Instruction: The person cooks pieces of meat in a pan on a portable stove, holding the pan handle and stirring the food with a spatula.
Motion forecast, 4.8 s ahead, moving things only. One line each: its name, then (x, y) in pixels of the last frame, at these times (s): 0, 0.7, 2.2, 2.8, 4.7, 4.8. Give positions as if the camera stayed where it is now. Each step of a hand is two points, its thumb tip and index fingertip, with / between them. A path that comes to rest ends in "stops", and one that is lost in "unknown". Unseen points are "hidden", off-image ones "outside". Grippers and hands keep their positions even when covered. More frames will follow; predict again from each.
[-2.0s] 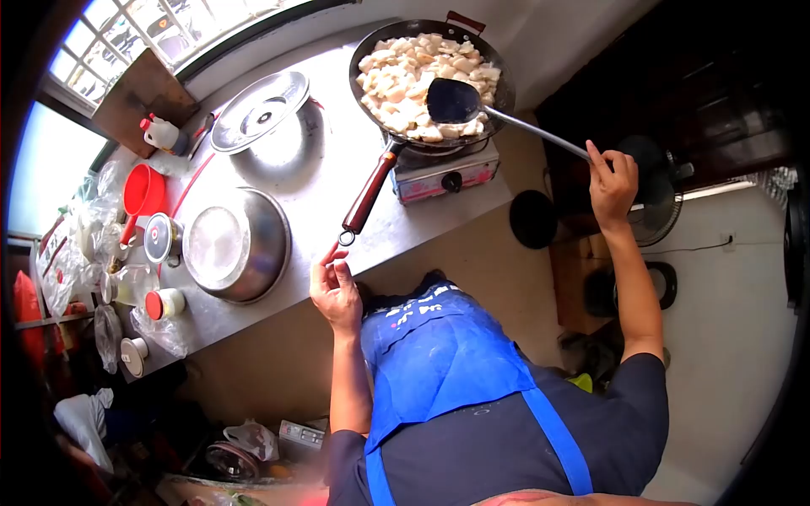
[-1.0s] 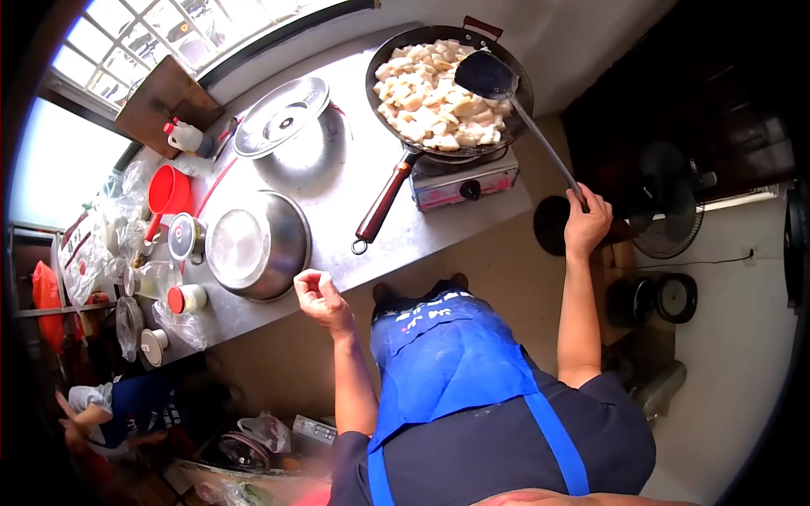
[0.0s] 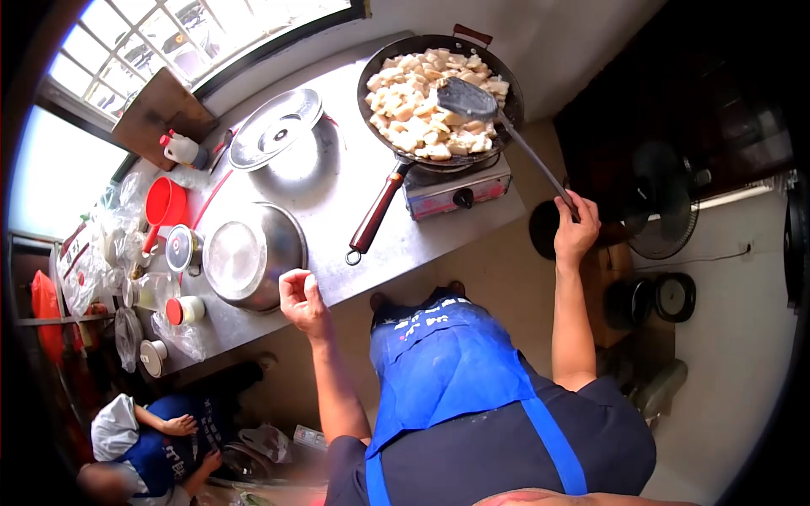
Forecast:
long-handled metal spatula: (513, 133) (489, 146) (449, 166) (414, 161) hidden (525, 100)
left hand: (307, 274)/(306, 277) (349, 171)/(343, 169) (334, 148)/(323, 143) (305, 165)/(309, 158) unknown
right hand: (557, 198)/(566, 193) (570, 193)/(581, 182) (548, 191)/(555, 179) (524, 180)/(530, 166) unknown

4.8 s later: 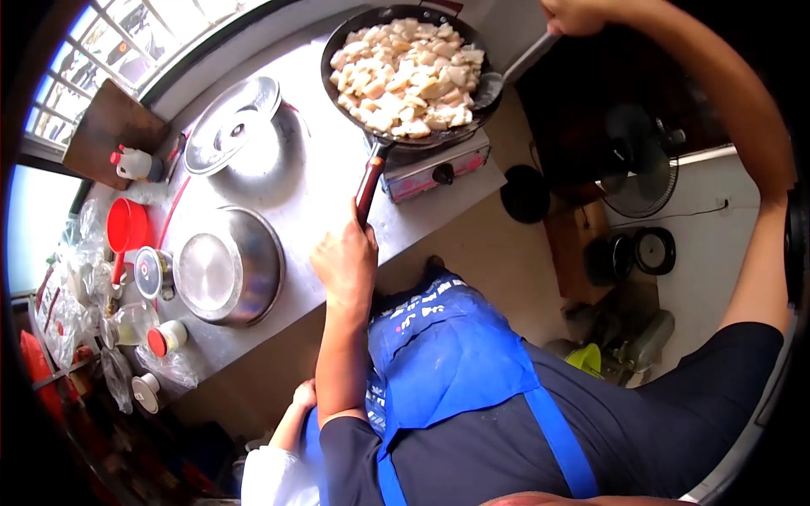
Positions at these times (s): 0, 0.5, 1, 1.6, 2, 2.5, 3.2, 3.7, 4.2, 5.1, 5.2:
long-handled metal spatula: (515, 68) (484, 84) (490, 90) (490, 66) (508, 27) (502, 45) (474, 54) (512, 47) (535, 105) (475, 104) (480, 99)
black wok with wooden handle: (408, 76) (423, 72) (424, 75) (412, 78) (412, 78) (430, 68) stops
left hand: (361, 226)/(352, 198) (362, 227)/(351, 195) (365, 226)/(351, 194) (311, 276)/(320, 274) (358, 242)/(327, 225) (368, 218)/(352, 194) (366, 222)/(351, 196) (369, 224)/(352, 194) (376, 216)/(356, 186) (368, 224)/(355, 184) (370, 225)/(356, 186)
right hand: (557, 27)/(569, 21) (510, 93)/(519, 103) (525, 107)/(533, 110) (555, 101)/(563, 91) (576, 28)/(585, 26) (543, 30)/(549, 28) (523, 68)/(528, 62) (600, 71)/(587, 51) (624, 108)/(603, 87) (515, 135)/(507, 116) (529, 133)/(519, 118)

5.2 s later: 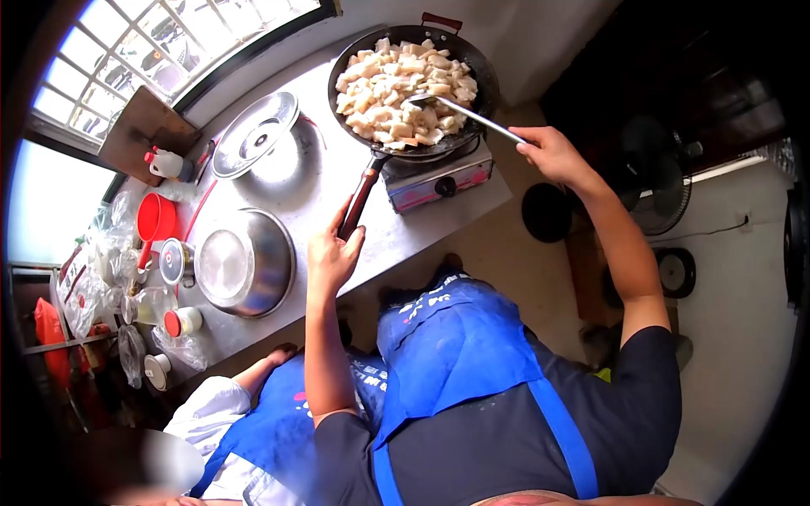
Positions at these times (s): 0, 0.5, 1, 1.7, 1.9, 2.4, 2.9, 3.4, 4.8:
long-handled metal spatula: (471, 115) (474, 77) (497, 85) (409, 118) (414, 100) (466, 81) (405, 106) (392, 70) (486, 115)
black wok with wooden handle: (411, 91) (413, 93) (410, 91) (402, 95) (401, 94) (408, 94) (402, 93) (395, 99) (407, 91)
right hand: (518, 147)/(510, 132) (538, 108)/(523, 97) (575, 103)/(560, 87) (472, 118)/(450, 104) (473, 103)/(448, 87) (536, 80)/(522, 72) (467, 61)/(445, 65) (435, 50)/(435, 51) (547, 126)/(531, 117)

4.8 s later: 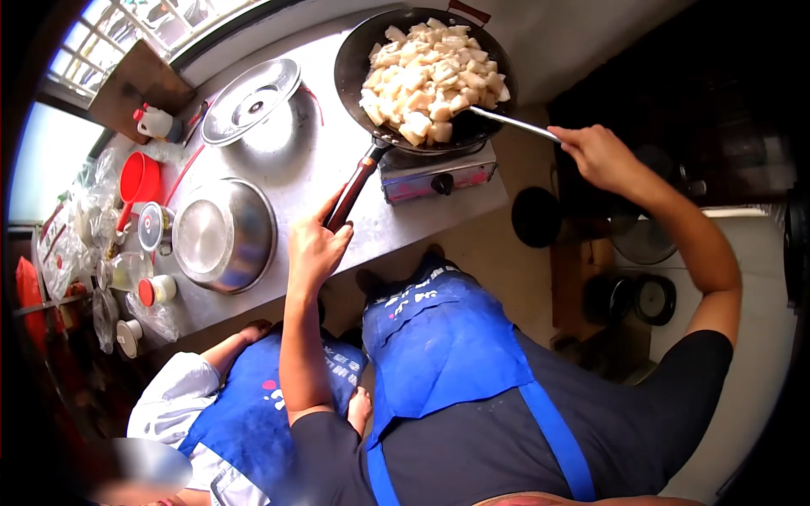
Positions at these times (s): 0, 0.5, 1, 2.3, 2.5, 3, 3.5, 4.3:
long-handled metal spatula: (504, 120) (472, 106) (507, 76) (480, 83) (501, 69) (454, 108) (441, 108) (455, 88)
right hand: (567, 145)/(551, 132) (510, 139)/(501, 120) (587, 92)/(582, 85) (554, 92)/(542, 82) (584, 76)/(572, 64) (551, 56)/(522, 56) (521, 61)/(494, 56) (526, 101)/(515, 90)

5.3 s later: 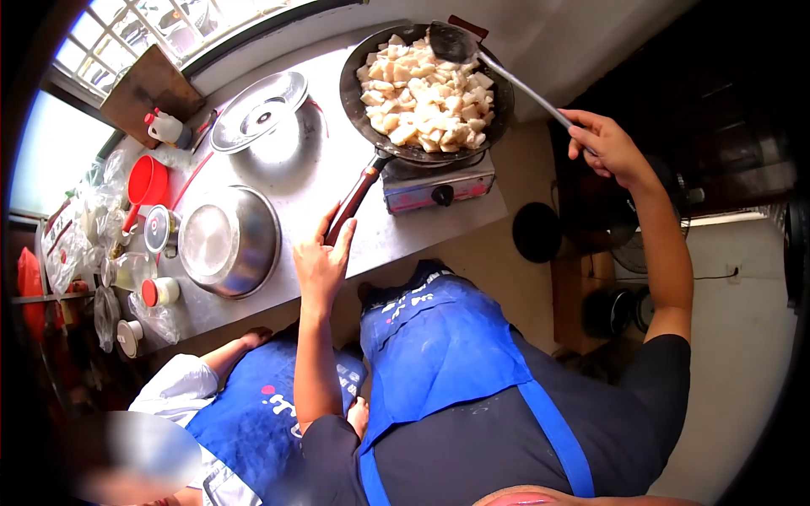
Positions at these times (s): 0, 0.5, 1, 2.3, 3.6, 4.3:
long-handled metal spatula: (510, 78) (503, 98) (498, 122) (493, 91) (551, 127) (541, 100)
right hand: (570, 128)/(555, 117) (543, 133)/(533, 124) (542, 145)/(528, 138) (529, 105)/(525, 100) (641, 141)/(624, 124) (633, 131)/(616, 106)

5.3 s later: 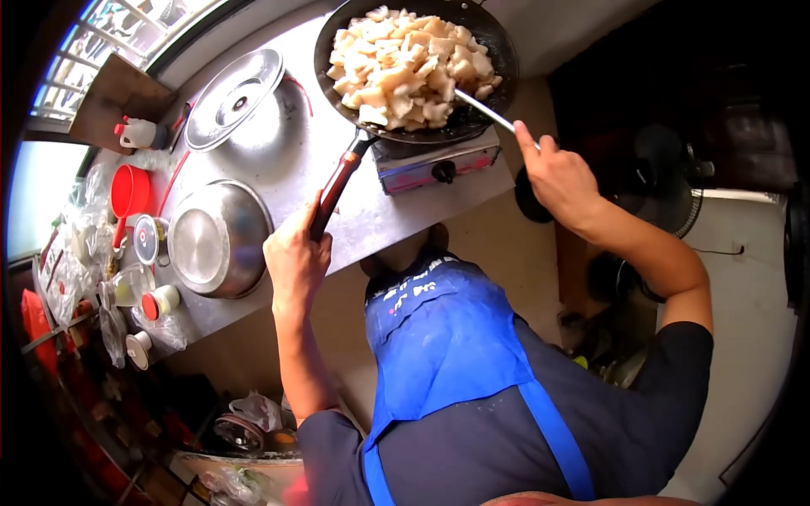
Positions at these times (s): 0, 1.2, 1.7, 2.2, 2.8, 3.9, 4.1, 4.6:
long-handled metal spatula: (485, 110) (480, 75) (500, 42) (350, 95) (427, 43) (495, 118) (481, 107) (468, 96)
left hand: (319, 238)/(318, 187) (285, 261)/(301, 282) (319, 261)/(284, 238) (325, 228)/(307, 206) (325, 229)/(308, 208) (331, 225)/(319, 192) stops
right hand: (542, 163)/(522, 126) (547, 141)/(534, 113) (629, 114)/(615, 80) (445, 49)/(424, 44) (505, 48)/(503, 43) (552, 157)/(538, 131) (533, 150)/(519, 124) (512, 130)/(506, 117)

